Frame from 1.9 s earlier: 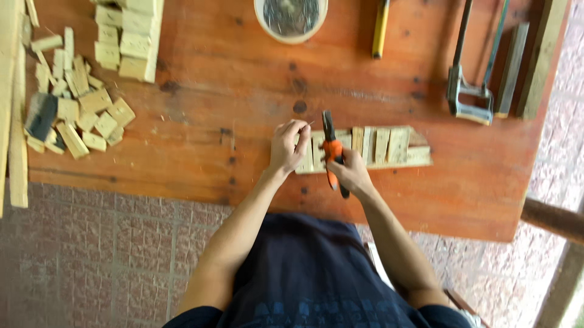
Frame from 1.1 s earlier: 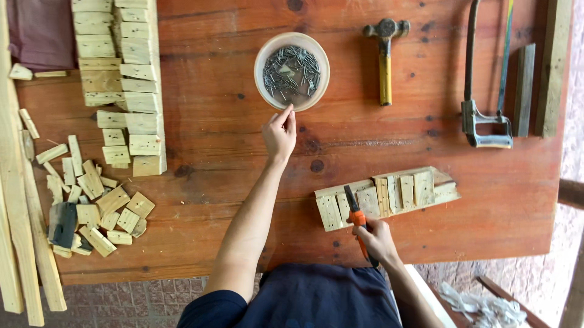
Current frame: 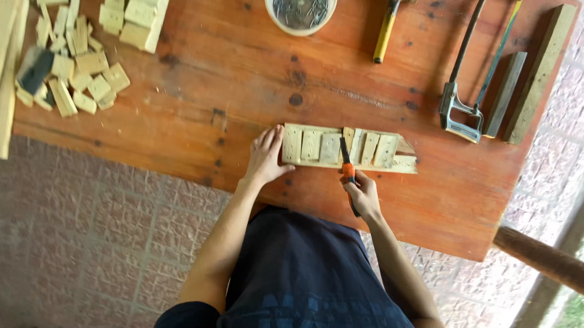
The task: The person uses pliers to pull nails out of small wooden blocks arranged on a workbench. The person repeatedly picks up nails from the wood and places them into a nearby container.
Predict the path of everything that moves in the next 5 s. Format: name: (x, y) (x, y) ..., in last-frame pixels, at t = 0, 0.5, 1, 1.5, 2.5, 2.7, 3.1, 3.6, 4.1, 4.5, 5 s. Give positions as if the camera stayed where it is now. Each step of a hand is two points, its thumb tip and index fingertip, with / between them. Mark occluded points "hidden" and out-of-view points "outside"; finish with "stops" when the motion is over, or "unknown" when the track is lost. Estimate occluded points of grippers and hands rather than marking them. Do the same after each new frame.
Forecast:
orange-handled pliers: (349, 171) (352, 184) (346, 189) (327, 184) (311, 184) (315, 184) (326, 186) (330, 185) (329, 182) (363, 179) (417, 159)
small wooden block with holes: (292, 145) (292, 145) (295, 143) (287, 141) (271, 132) (279, 131) (293, 132) (296, 136) (283, 142) (298, 133) (293, 137)
left hand: (294, 169)/(282, 127) (291, 157)/(279, 147) (290, 149)/(283, 144) (280, 150)/(280, 146) (267, 145)/(266, 142) (275, 143)/(272, 139) (286, 142)/(285, 138) (288, 142)/(288, 138) (272, 144)/(273, 143) (288, 131)/(288, 129) (286, 139)/(283, 136)
right hand: (344, 185)/(340, 178) (345, 202)/(344, 192) (340, 206)/(339, 195) (329, 200)/(330, 191) (313, 200)/(311, 187) (319, 200)/(316, 188) (331, 202)/(329, 189) (334, 202)/(333, 190) (333, 198)/(332, 186) (358, 193)/(364, 188) (407, 168)/(417, 161)

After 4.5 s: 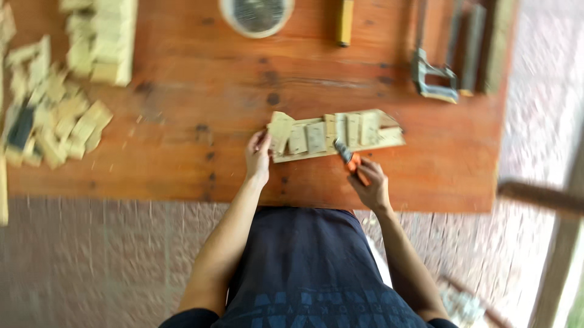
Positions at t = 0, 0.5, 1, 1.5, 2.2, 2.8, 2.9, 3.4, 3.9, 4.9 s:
orange-handled pliers: (352, 162) (399, 131) (351, 131) (386, 137) (388, 144) (388, 144) (388, 144) (388, 144) (388, 144) (382, 135)
wooden slat base with row of blocks: (336, 134) (329, 135) (284, 126) (289, 123) stops
small wooden block with holes: (279, 132) (276, 137) (236, 128) (323, 135) (210, 167) (139, 176) stops
left hand: (270, 132)/(269, 131) (269, 141)/(267, 138) (231, 132)/(225, 128) (315, 134)/(314, 131) (215, 185)/(189, 180) (142, 193)/(117, 191) (139, 191)/(114, 190) (146, 176)/(126, 168) (291, 153)/(290, 145) (305, 166)/(303, 158)
right hand: (350, 176)/(354, 169) (390, 141)/(398, 133) (346, 144)/(354, 133) (377, 147)/(388, 141) (221, 155)/(218, 150) (141, 166)/(140, 163) (137, 163)/(135, 160) (166, 164)/(167, 162) (310, 157)/(308, 154) (375, 149)/(379, 152)

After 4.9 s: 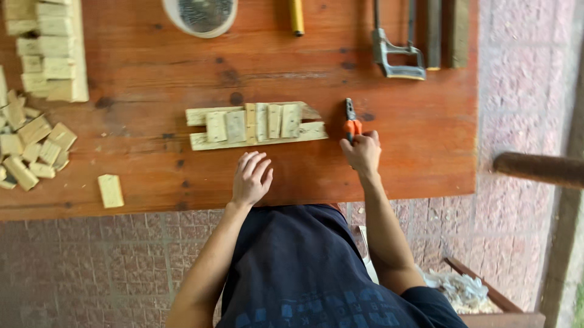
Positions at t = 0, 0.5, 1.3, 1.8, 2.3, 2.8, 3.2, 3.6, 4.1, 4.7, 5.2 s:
orange-handled pliers: (352, 127) (275, 149) (227, 155) (232, 155) (234, 155) (231, 154) (227, 158) (226, 158) (233, 153) (237, 158) (240, 161)
left hand: (272, 169)/(270, 161) (222, 151)/(202, 113) (218, 154)/(199, 115) (209, 155)/(196, 116) (208, 153)/(200, 117) (197, 116)/(191, 102) (199, 113)/(195, 104) (198, 112)/(196, 105) (190, 120)/(186, 110) (211, 136)/(212, 135) (220, 139)/(221, 141)
right hand: (345, 142)/(351, 145) (265, 166)/(268, 172) (222, 172)/(230, 174) (225, 177)/(234, 173) (228, 176)/(236, 172) (230, 173)/(232, 162) (225, 176)/(229, 142) (221, 173)/(226, 141) (229, 168)/(231, 143) (225, 171)/(234, 142) (231, 171)/(231, 147)

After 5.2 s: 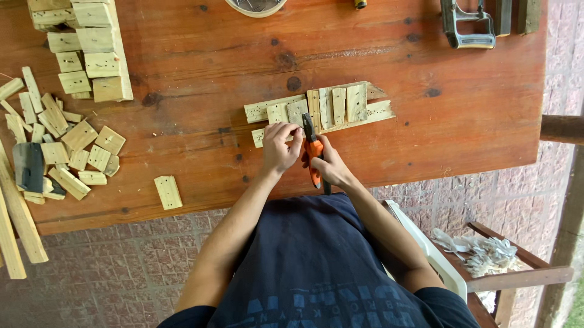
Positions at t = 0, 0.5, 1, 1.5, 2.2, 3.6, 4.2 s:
orange-handled pliers: (313, 149) (313, 132) (304, 118) (299, 114) (301, 128) (289, 136) (289, 135)
small metal nail: (301, 128) (292, 108) (256, 21) hidden hidden hidden hidden
left hand: (302, 129)/(301, 130) (286, 106)/(290, 109) (252, 28)/(251, 25) (247, 25)/(246, 19) (277, 125)/(262, 103) (274, 135)/(258, 114) (276, 135)/(257, 113)
right hand: (311, 162)/(305, 136) (312, 143)/(303, 118) (301, 130)/(293, 123) (298, 125)/(286, 117) (305, 147)/(299, 118) (296, 140)/(287, 118) (301, 149)/(285, 117)

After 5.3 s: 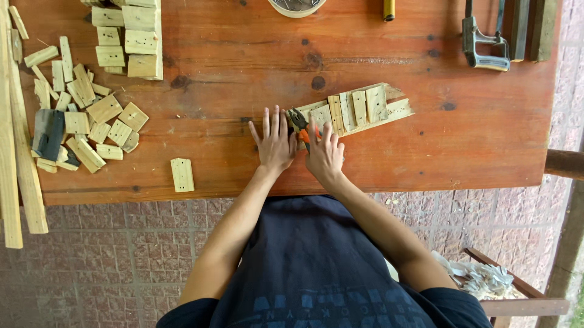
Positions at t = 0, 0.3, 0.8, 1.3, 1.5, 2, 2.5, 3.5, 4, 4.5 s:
left hand: (295, 133)/(284, 110) (293, 138)/(288, 107) (293, 141)/(291, 109) (288, 145)/(290, 111) (290, 144)/(289, 113) (289, 141)/(289, 111) (290, 144)/(290, 113) (293, 143)/(289, 111) (288, 139)/(289, 114) (293, 142)/(288, 111)
right hand: (316, 155)/(312, 118) (303, 163)/(313, 126) (296, 161)/(313, 123) (300, 158)/(314, 119) (297, 160)/(313, 121) (299, 160)/(314, 121) stops

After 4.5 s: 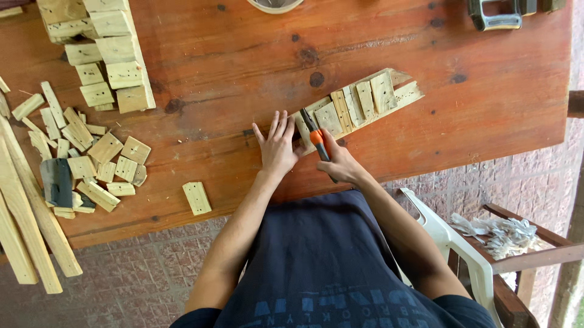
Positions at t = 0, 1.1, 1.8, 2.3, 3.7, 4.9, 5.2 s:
orange-handled pliers: (316, 138) (346, 110) (350, 107) (356, 104) (401, 123) (458, 115) (458, 115)
small wooden block with holes: (305, 126) (305, 126) (305, 126) (305, 126) (353, 128) (283, 165) (221, 194)
small metal nail: hidden (334, 84) outside hidden hidden hidden hidden
left hand: (304, 148)/(293, 118) (333, 87)/(333, 85) outside (288, 45)/(287, 39) (360, 144)/(355, 114) (296, 193)/(265, 189) (227, 216)/(216, 214)
right hand: (318, 167)/(320, 128) (351, 130)/(346, 117) (359, 121)/(340, 106) (356, 115)/(347, 104) (399, 138)/(419, 119) (296, 158)/(293, 150) (224, 185)/(217, 180)

